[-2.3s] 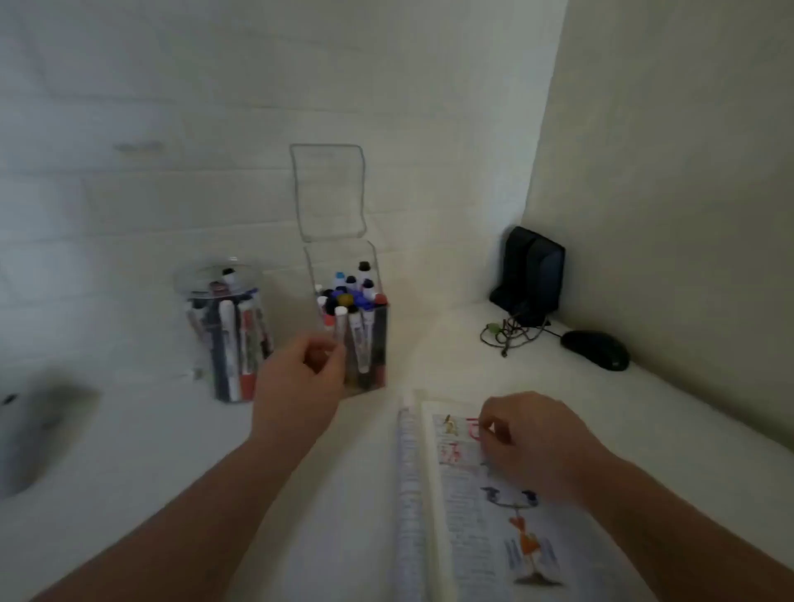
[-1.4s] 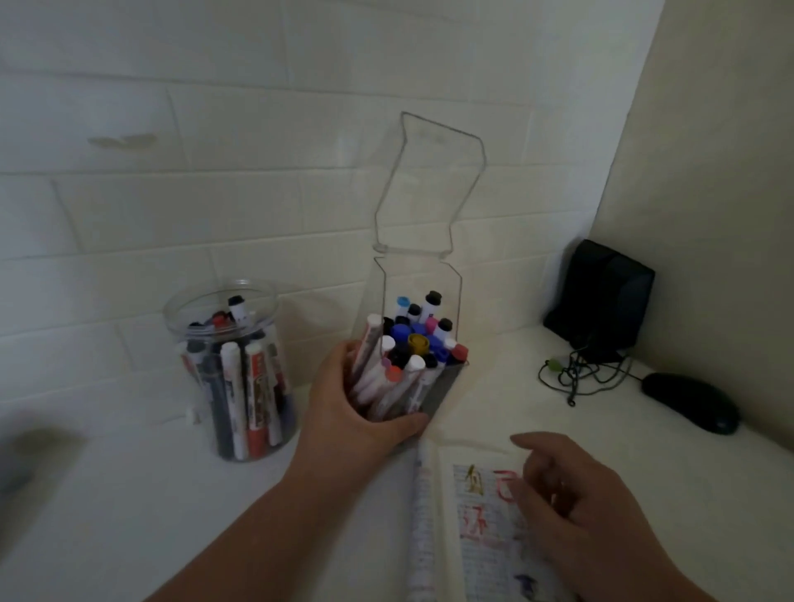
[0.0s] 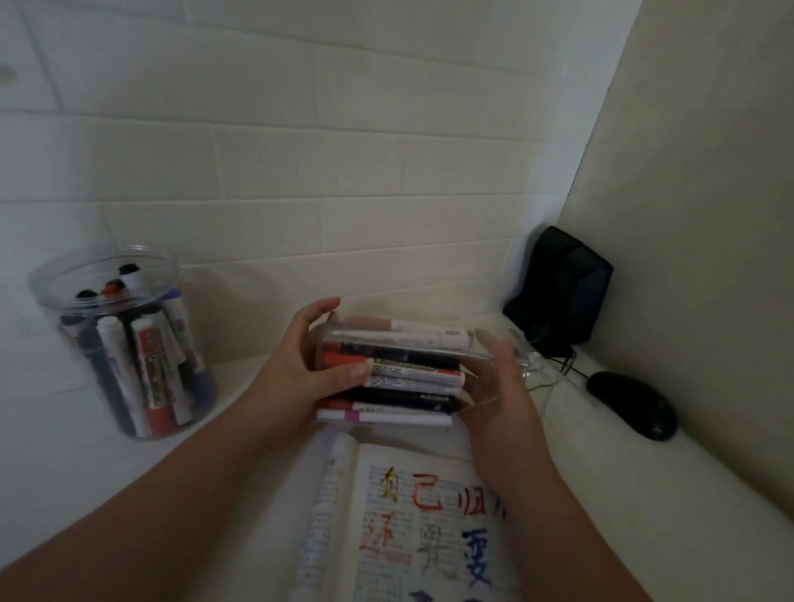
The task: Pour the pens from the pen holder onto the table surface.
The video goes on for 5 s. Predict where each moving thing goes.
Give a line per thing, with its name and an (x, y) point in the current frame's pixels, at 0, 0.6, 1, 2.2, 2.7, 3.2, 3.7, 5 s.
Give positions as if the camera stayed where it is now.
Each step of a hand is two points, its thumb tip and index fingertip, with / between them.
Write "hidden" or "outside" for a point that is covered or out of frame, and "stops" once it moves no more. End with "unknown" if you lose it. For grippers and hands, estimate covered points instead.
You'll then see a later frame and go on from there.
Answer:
clear rectangular pen box with hinged lid: (403, 372) (402, 363) (409, 378) (355, 272) (383, 314) (378, 279) (442, 299) (622, 372)
thin white pen with purple band: (385, 418) (385, 413) hidden (354, 390) (280, 474) stops
bunch of assorted markers: (395, 370) (394, 363) (397, 379) (407, 391) (396, 406) stops
left hand: (370, 377)/(345, 306) (347, 352)/(342, 297) (359, 406)/(353, 336) (278, 263)/(252, 235) (312, 305)/(322, 309) (306, 295)/(332, 318) (363, 328)/(374, 333) (417, 393)/(413, 402)
right hand: (485, 347)/(468, 330) (474, 366)/(482, 336) (487, 359)/(476, 360) (488, 355)/(477, 372) (444, 360)/(453, 384) (403, 360)/(483, 290) (440, 313)/(522, 285) (593, 356)/(756, 344)

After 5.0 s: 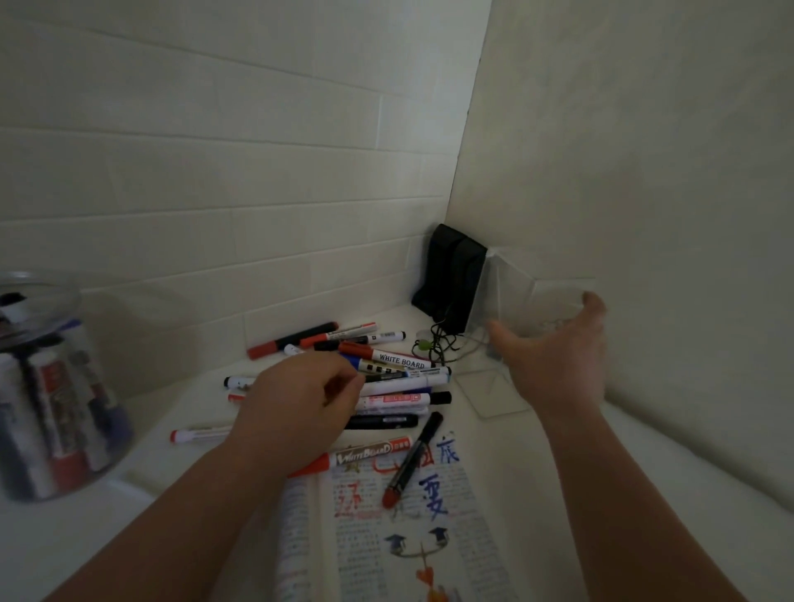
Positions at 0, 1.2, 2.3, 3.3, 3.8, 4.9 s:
clear rectangular pen box with hinged lid: (511, 325) hidden (495, 331) stops
clear round plastic jar: (50, 391) outside (350, 320) (270, 268) (413, 287) (329, 285)
thin white pen with purple band: (223, 499) (223, 499) hidden hidden hidden (296, 412)
bunch of red, blue and black markers: (52, 410) outside (353, 327) (270, 295) (383, 341) hidden
left hand: (359, 376)/(356, 386) (65, 434)/outside (348, 299)/(341, 290) (297, 282)/(248, 260) (354, 284)/(345, 252) (250, 435)/(259, 430)
right hand: (490, 318)/(586, 291) outside/(62, 252) (429, 316)/(391, 320) (402, 341)/(409, 331) (346, 358)/(391, 310) (321, 355)/(374, 268)

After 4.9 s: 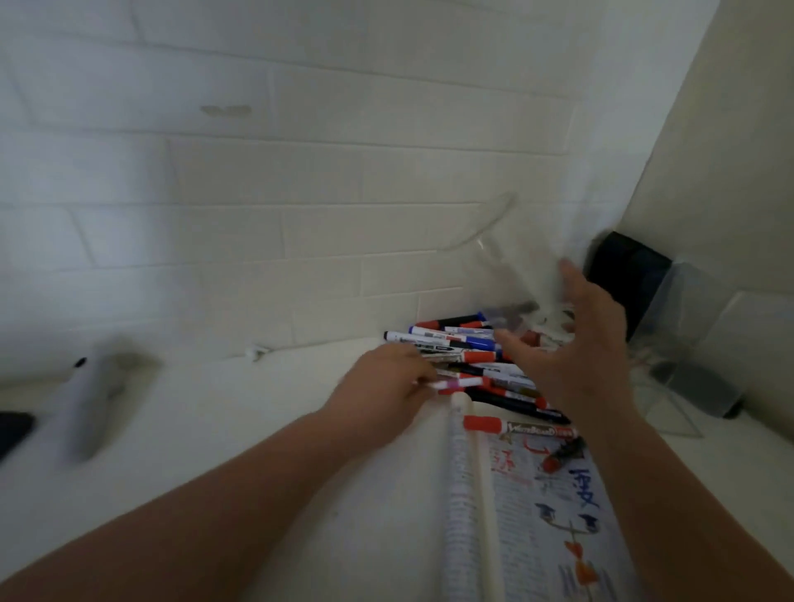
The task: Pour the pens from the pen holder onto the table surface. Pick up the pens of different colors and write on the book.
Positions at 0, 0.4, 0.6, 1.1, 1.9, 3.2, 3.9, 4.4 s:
clear round plastic jar: (521, 273) (406, 310) (401, 323) (340, 290) (342, 308) stops
black marker with red end: (564, 456) (564, 456) (564, 456) (564, 456) (564, 456) (580, 434) (617, 441) (612, 445)
thin white pen with purple band: (453, 384) (418, 406) stops
left hand: (431, 386)/(435, 384) (396, 353)/(370, 294) (412, 372)/(377, 288) (354, 327)/(280, 280) (450, 410)/(454, 413) (575, 456)/(570, 391) (564, 450)/(577, 443) (601, 468)/(600, 444)
right hand: (499, 333)/(561, 264) (395, 346)/(419, 281) (357, 325)/(396, 266) (331, 321)/(359, 287) (568, 419)/(558, 414) (562, 438)/(559, 440) (588, 431)/(592, 437) (582, 433)/(601, 450)

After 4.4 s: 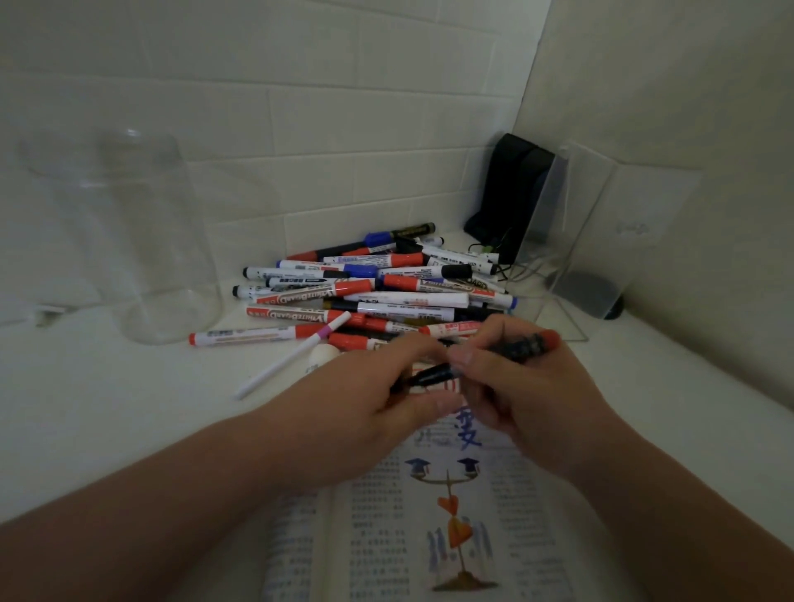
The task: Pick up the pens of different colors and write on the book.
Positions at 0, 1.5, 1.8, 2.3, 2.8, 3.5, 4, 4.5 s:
black marker with red end: (478, 361) (561, 379) (555, 371) (558, 376) (535, 375) (512, 396) (508, 373) (676, 384)
left hand: (463, 391)/(468, 363) (420, 385)/(431, 362) (419, 388)/(430, 362) (423, 386)/(422, 365) (435, 396)/(438, 373) (453, 405)/(457, 388) (457, 394)/(455, 383) (631, 438)/(583, 460)
right hand: (447, 353)/(469, 370) (517, 399)/(528, 403) (508, 381)/(519, 384) (512, 392)/(523, 394) (525, 369)/(498, 365) (509, 395)/(499, 386) (490, 378)/(485, 373) (629, 371)/(646, 393)

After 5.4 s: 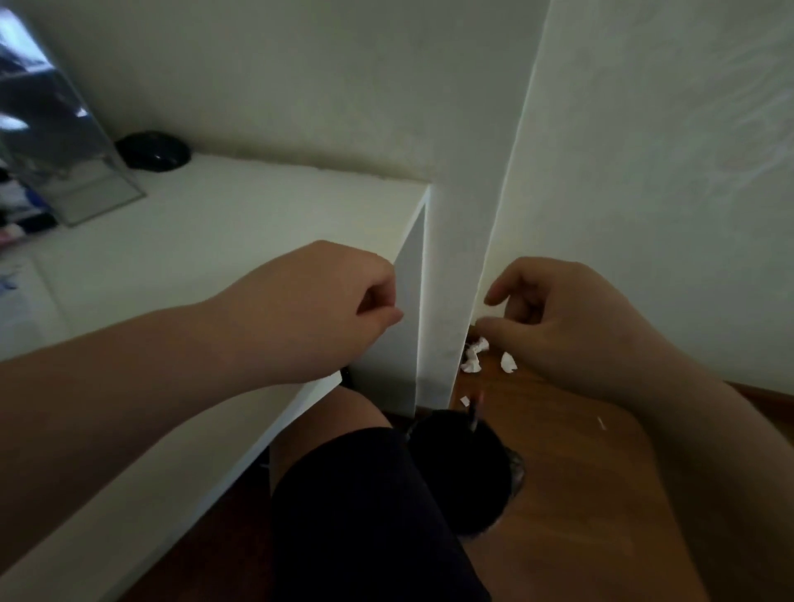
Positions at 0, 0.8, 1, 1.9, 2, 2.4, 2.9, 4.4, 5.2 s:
left hand: (405, 303)/(387, 313) outside outside outside outside outside outside outside outside
right hand: (477, 319)/(488, 305) outside outside outside outside outside outside outside outside

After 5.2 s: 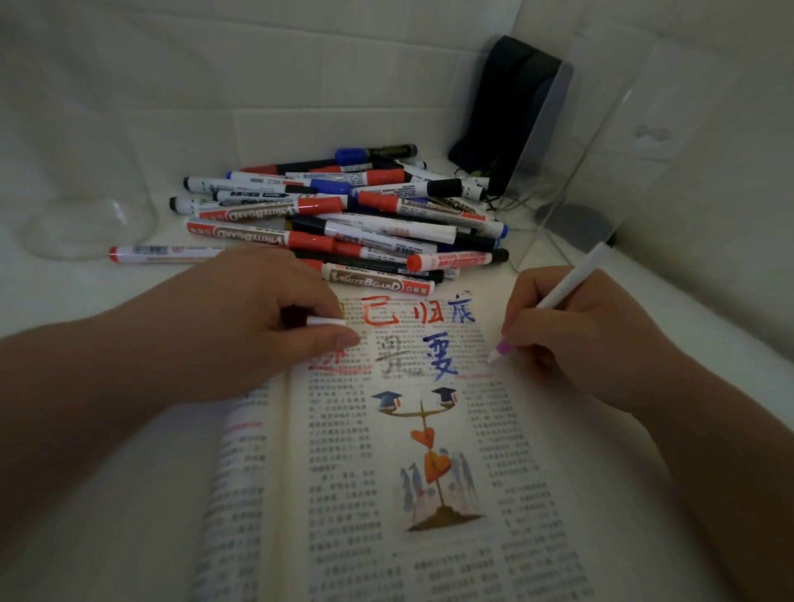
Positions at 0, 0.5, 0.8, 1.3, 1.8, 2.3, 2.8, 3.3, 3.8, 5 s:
thin white pen with purple band: (550, 302) (541, 306) (555, 299) (532, 305) (542, 299) (511, 318) (484, 299) (470, 296) (788, 361) hidden
left hand: (361, 331)/(348, 337) (363, 332)/(348, 334) (365, 334)/(349, 338) (361, 333)/(351, 341) (415, 336)/(392, 348) (422, 334)/(395, 352) (419, 305)/(379, 346) (426, 346)/(347, 368) (683, 475)/(567, 445) (557, 362)/(471, 386)
right hand: (499, 332)/(517, 338) (490, 327)/(497, 332) (501, 323)/(506, 331) (481, 317)/(487, 325) (523, 309)/(485, 302) (485, 314)/(477, 315) (475, 309)/(460, 317) (436, 301)/(426, 318) (724, 330)/(749, 388) outside

